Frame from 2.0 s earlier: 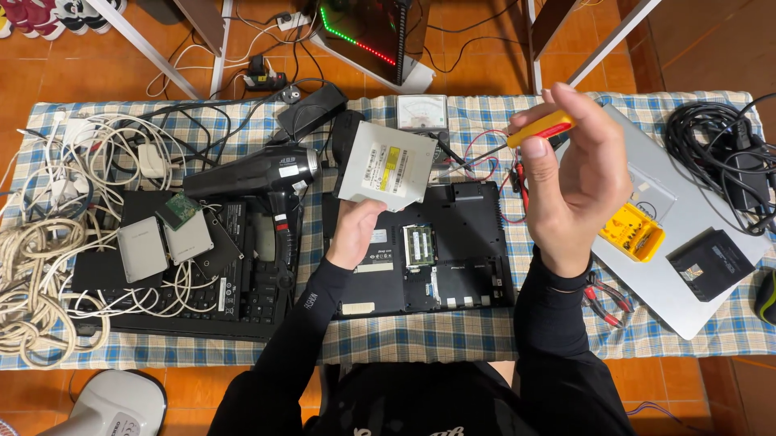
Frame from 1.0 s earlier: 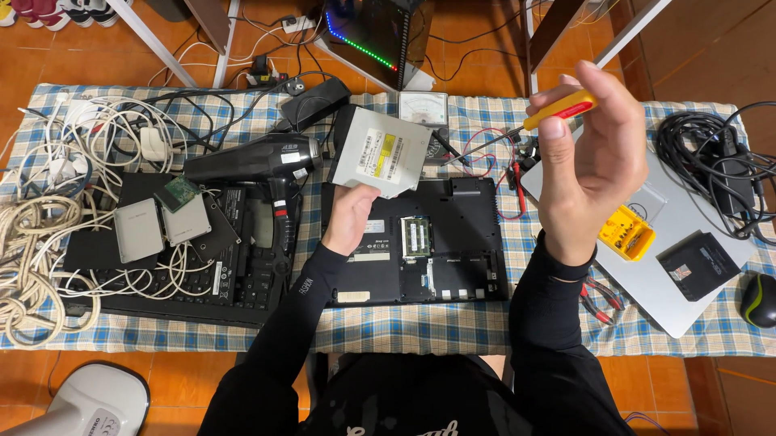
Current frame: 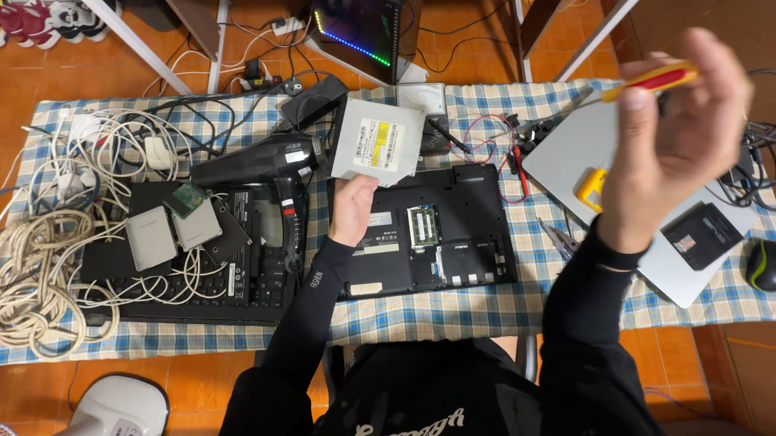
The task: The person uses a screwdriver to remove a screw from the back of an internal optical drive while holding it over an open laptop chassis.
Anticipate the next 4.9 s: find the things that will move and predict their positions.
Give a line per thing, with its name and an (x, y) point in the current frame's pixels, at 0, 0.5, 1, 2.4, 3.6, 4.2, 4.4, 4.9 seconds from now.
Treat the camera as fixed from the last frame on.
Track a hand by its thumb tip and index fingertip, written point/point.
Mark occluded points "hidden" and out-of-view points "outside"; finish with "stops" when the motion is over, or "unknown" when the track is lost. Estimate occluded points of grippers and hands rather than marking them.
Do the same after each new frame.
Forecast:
silver optical drive: (377, 143) (352, 135) (376, 142) stops
yellow and red screwdriver: (623, 91) outside (749, 231) (749, 223) (751, 225) (757, 227) (760, 225) (763, 223)
left hand: (370, 179)/(372, 155) (349, 179)/(349, 151) (368, 181)/(375, 149) stops
right hand: (631, 88)/(685, 54) outside outside outside outside outside outside outside

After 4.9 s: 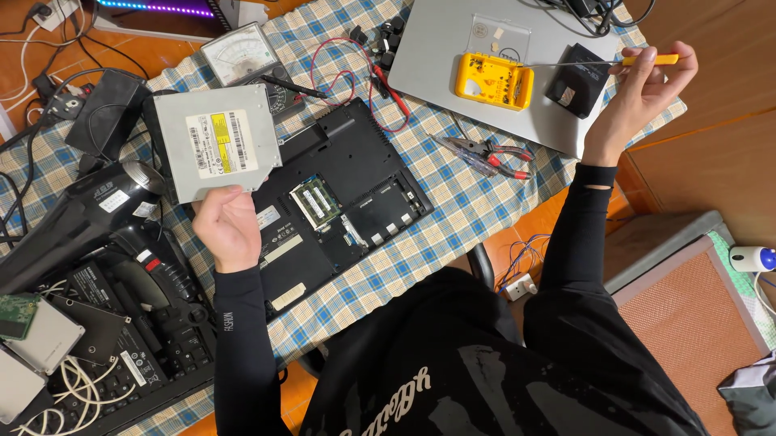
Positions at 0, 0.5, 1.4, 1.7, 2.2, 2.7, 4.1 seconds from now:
silver optical drive: (216, 142) (215, 142) (214, 143) (215, 138) (207, 144) (210, 152) (193, 146)
yellow and red screwdriver: (627, 62) (629, 59) (620, 62) (623, 60) (641, 48) (276, 421) (315, 61)
left hand: (228, 189)/(218, 154) (229, 191)/(216, 155) (229, 190)/(214, 150) (229, 187)/(215, 149) (223, 193)/(203, 159) (225, 197)/(213, 170) (123, 197)/(194, 135)
right hand: (656, 46)/(677, 36) (657, 45)/(681, 33) (649, 48)/(668, 37) (650, 48)/(667, 36) (662, 45)/(671, 37) (322, 428)/(304, 431) (298, 76)/outside

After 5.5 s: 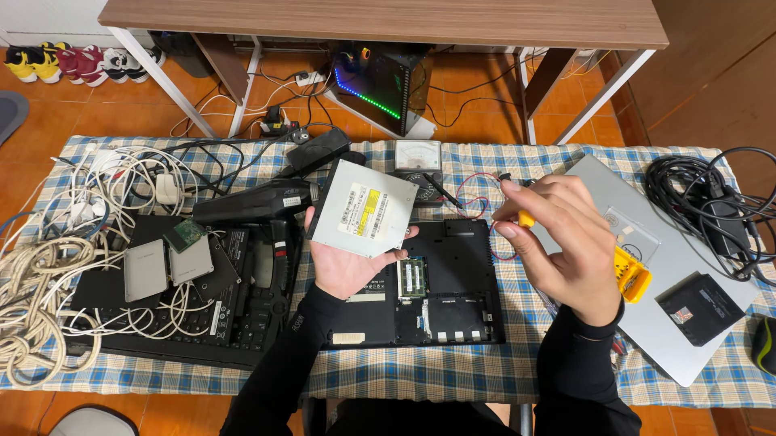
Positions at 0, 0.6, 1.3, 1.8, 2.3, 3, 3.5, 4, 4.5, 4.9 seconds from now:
silver optical drive: (363, 210) (366, 214) (370, 215) (377, 229) (379, 235) (374, 245) stops
yellow and red screwdriver: (524, 218) (526, 227) (517, 215) (420, 228) (405, 236) (398, 247) stops
left hand: (307, 203)/(381, 187) (308, 205)/(384, 191) (314, 213)/(384, 192) (329, 235)/(389, 210) (339, 243)/(389, 226) stops
right hand: (494, 222)/(507, 183) (497, 230)/(510, 192) (496, 220)/(495, 190) (393, 285)/(402, 183) (383, 297)/(393, 186) (383, 300)/(382, 199) (384, 299)/(379, 200) stops

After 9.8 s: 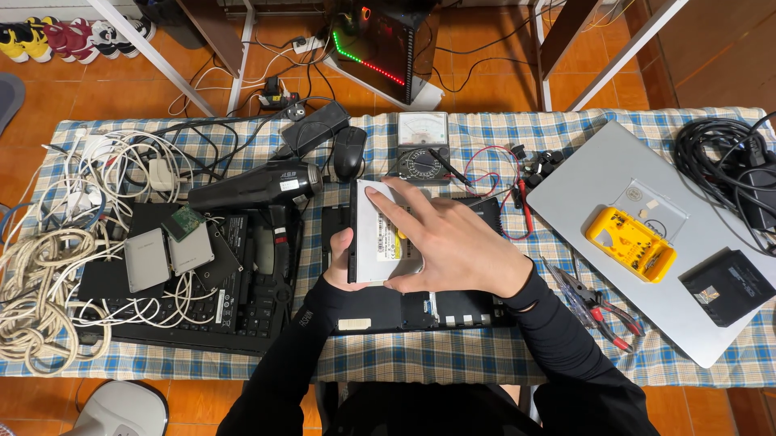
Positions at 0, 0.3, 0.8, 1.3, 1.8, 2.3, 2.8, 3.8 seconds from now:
silver optical drive: (381, 235) (383, 237) (383, 234) (380, 238) (378, 240) (378, 237) (375, 235) (358, 223)
yellow and red screwdriver: (401, 234) (400, 237) (401, 233) (396, 234) (393, 236) (393, 237) (391, 238) (522, 177)
left hand: (344, 230)/(396, 217) (344, 232)/(396, 217) (348, 229)/(397, 216) (346, 221)/(396, 207) (348, 221)/(395, 208) (346, 218)/(394, 201) (340, 213)/(389, 188) (290, 215)/(362, 174)
right hand: (391, 284)/(375, 188) (393, 284)/(374, 192) (391, 284)/(377, 189) (381, 290)/(373, 185) (385, 285)/(368, 189) (384, 283)/(367, 191) (381, 284)/(363, 193) (508, 182)/(514, 150)

